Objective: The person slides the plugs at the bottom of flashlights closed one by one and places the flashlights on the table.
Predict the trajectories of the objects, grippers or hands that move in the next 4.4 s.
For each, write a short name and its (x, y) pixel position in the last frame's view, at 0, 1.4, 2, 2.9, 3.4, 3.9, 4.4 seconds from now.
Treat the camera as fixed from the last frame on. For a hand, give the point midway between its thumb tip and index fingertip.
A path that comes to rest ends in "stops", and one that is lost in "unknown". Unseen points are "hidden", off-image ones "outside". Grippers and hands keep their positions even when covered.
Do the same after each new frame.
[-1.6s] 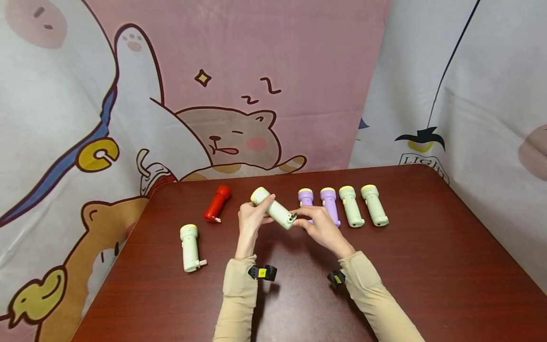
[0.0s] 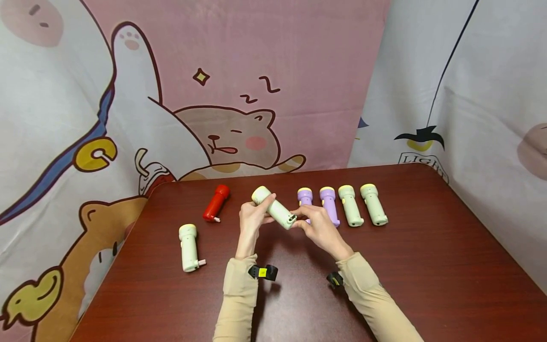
left hand: (275, 200) (274, 200) (275, 202) (279, 209) (283, 208) (287, 202) (290, 200)
right hand: (293, 221) (293, 223) (292, 225) (308, 220) stops

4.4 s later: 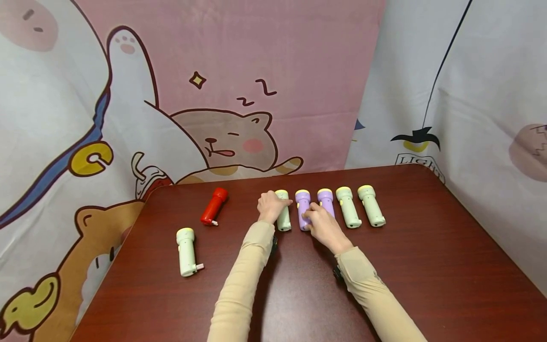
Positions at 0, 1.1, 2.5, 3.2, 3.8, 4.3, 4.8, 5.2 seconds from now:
pale green flashlight: (186, 252) (186, 252) (186, 252) (186, 252) (188, 251) (190, 250) (198, 243) (204, 240)
left hand: (288, 202) (281, 203) (235, 210) (192, 236) (192, 252) (192, 252) (201, 245) (208, 242)

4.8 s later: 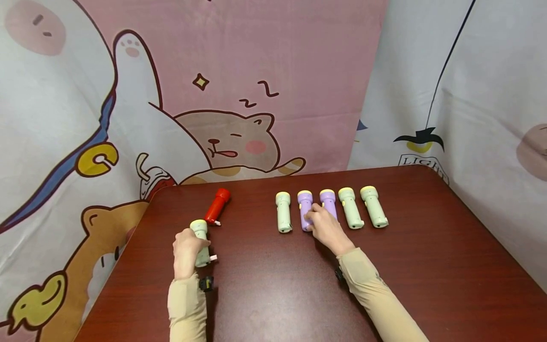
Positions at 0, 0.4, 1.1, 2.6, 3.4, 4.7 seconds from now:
pale green flashlight: (201, 243) (207, 239) (217, 233) (256, 210) (261, 206) (267, 207)
left hand: (204, 245) (210, 242) (221, 235) (259, 210) (266, 205) (272, 205)

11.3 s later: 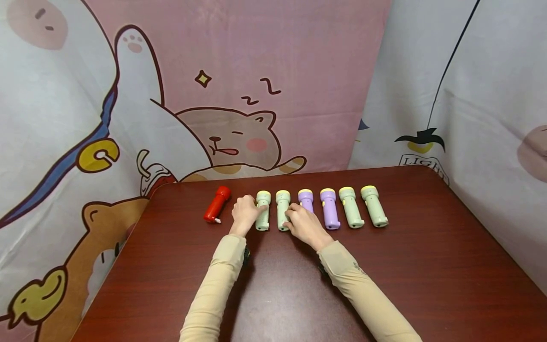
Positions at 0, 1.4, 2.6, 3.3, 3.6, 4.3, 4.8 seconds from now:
red flashlight: (217, 204) (218, 202) (225, 194) (241, 191) (249, 192) (262, 193) (265, 193)
left hand: (263, 207) (218, 206) (228, 194) (243, 191) (251, 192) (265, 193) (268, 193)
right hand: (288, 222) (289, 222) (288, 221) (286, 218) (281, 215) (274, 213) (277, 212)

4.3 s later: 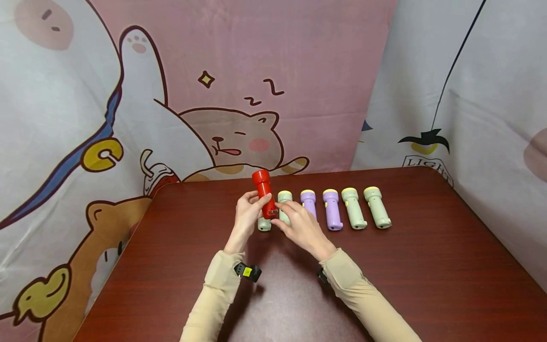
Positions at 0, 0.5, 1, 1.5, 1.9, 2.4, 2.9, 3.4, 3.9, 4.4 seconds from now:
red flashlight: (265, 194) (268, 194) (268, 194) (268, 195) (268, 195) (268, 194) (269, 195) (268, 195) (260, 196) (248, 206)
left hand: (267, 193) (270, 194) (271, 194) (272, 194) (272, 194) (272, 195) (273, 195) (271, 195) (263, 197) (251, 206)
right hand: (276, 214) (279, 212) (279, 212) (280, 212) (280, 212) (281, 214) (282, 216) (280, 214) (282, 218) (287, 224)

